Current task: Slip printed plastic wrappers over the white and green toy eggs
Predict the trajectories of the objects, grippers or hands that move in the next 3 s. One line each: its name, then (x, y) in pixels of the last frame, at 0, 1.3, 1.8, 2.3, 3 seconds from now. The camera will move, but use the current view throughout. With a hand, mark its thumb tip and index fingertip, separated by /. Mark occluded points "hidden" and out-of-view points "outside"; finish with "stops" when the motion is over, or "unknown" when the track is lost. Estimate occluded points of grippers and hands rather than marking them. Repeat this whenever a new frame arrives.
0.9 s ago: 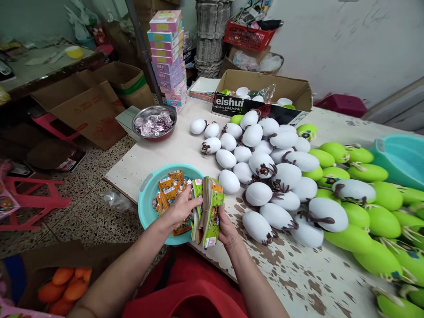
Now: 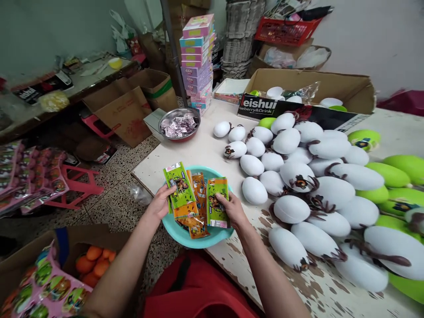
teal plastic basin of wrappers: (197, 208) (197, 208) (197, 207) (186, 203) (226, 213)
stack of printed wrappers: (218, 202) (239, 221) (273, 249) (245, 240) hidden
second stack of printed wrappers: (180, 189) (217, 205) (217, 205) (208, 201) (255, 206)
left hand: (179, 186)/(180, 181) (218, 205)/(223, 204) (175, 206)/(156, 193) (167, 223)/(166, 216) (191, 225)/(188, 217)
right hand: (217, 193)/(218, 192) (243, 209)/(231, 210) (268, 231)/(264, 231) (252, 233)/(250, 231) (290, 255)/(277, 233)

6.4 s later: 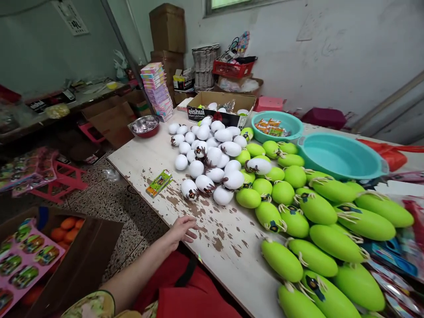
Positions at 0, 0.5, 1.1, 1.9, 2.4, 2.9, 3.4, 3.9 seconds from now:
small tape roll: hidden hidden (232, 258) outside hidden hidden hidden hidden
left hand: (198, 220)/(197, 220) (247, 262)/(250, 255) (224, 259)/(225, 258) (236, 246)/(226, 251) (193, 231)/(193, 242) (231, 257)/(231, 243) (181, 200)/(180, 205) (155, 140)/(157, 142)

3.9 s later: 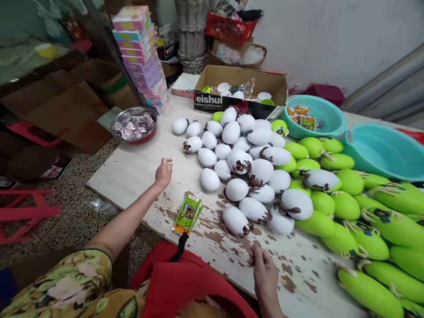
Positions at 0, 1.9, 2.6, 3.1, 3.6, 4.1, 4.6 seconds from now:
green printed wrapper: hidden hidden hidden hidden hidden (186, 209) (177, 208)
left hand: (173, 164)/(174, 163) (245, 99)/(242, 95) (240, 111)/(236, 112) (173, 115)/(172, 111) (158, 135)/(156, 132) (186, 204)/(181, 207) (171, 204)/(170, 208)
right hand: (254, 243)/(251, 246) (286, 111)/(296, 107) unknown

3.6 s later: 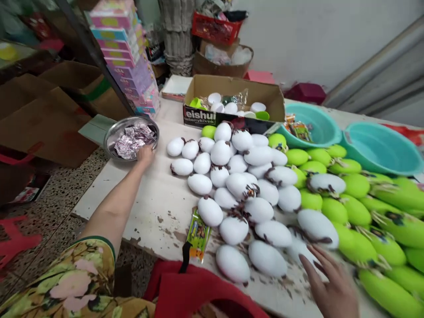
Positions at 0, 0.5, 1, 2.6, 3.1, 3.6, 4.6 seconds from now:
green printed wrapper: hidden (197, 232) (190, 234) (132, 206) (158, 197) (163, 212) (170, 251)
white toy egg with brown claw: (182, 167) (182, 167) (182, 167) (170, 164) (178, 200) (173, 235) (155, 280)
left hand: (155, 151)/(153, 147) (196, 228)/(191, 233) (182, 237)/(182, 240) (121, 203)/(124, 199) (153, 189)/(158, 187) (163, 212)/(168, 211) (152, 275)/(170, 252)

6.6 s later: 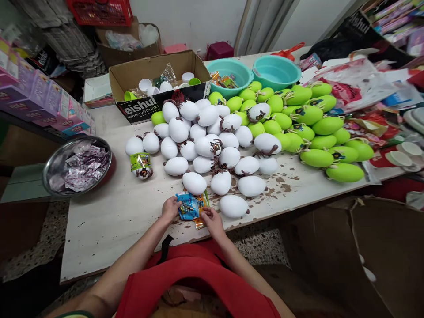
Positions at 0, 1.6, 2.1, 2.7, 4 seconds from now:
blue printed wrapper: (188, 207) (233, 177) (236, 194) (247, 193) (148, 187)
green toy egg with cream claw: (317, 158) (330, 164) (247, 205) (254, 212) (154, 193)
left hand: (185, 201)/(181, 203) (243, 173)/(239, 173) (254, 186)/(250, 186) (269, 190)/(255, 179) (153, 190)/(150, 191)
right hand: (201, 211)/(202, 209) (342, 166)/(330, 163) (268, 197)/(250, 201) (275, 207)/(250, 197) (200, 217)/(199, 213)

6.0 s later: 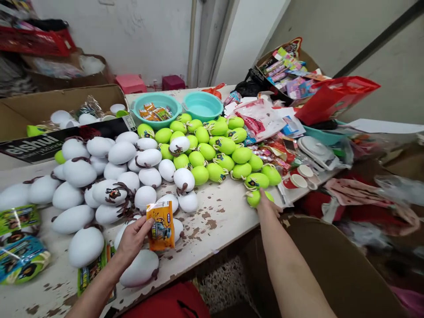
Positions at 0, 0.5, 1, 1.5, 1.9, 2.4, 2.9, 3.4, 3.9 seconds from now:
orange printed wrapper: (160, 225) (161, 230) (107, 264) (63, 284) outside outside outside stops
green toy egg with cream claw: hidden (196, 235) (133, 274) outside outside outside outside stops
green printed wrapper: (91, 272) (91, 272) (91, 272) (91, 272) (91, 272) (91, 272) (91, 272) (85, 284) (55, 308)
left hand: (154, 221)/(157, 223) (157, 226)/(163, 223) (115, 254)/(123, 253) outside/(81, 288) outside outside outside (58, 286)/(57, 293) outside

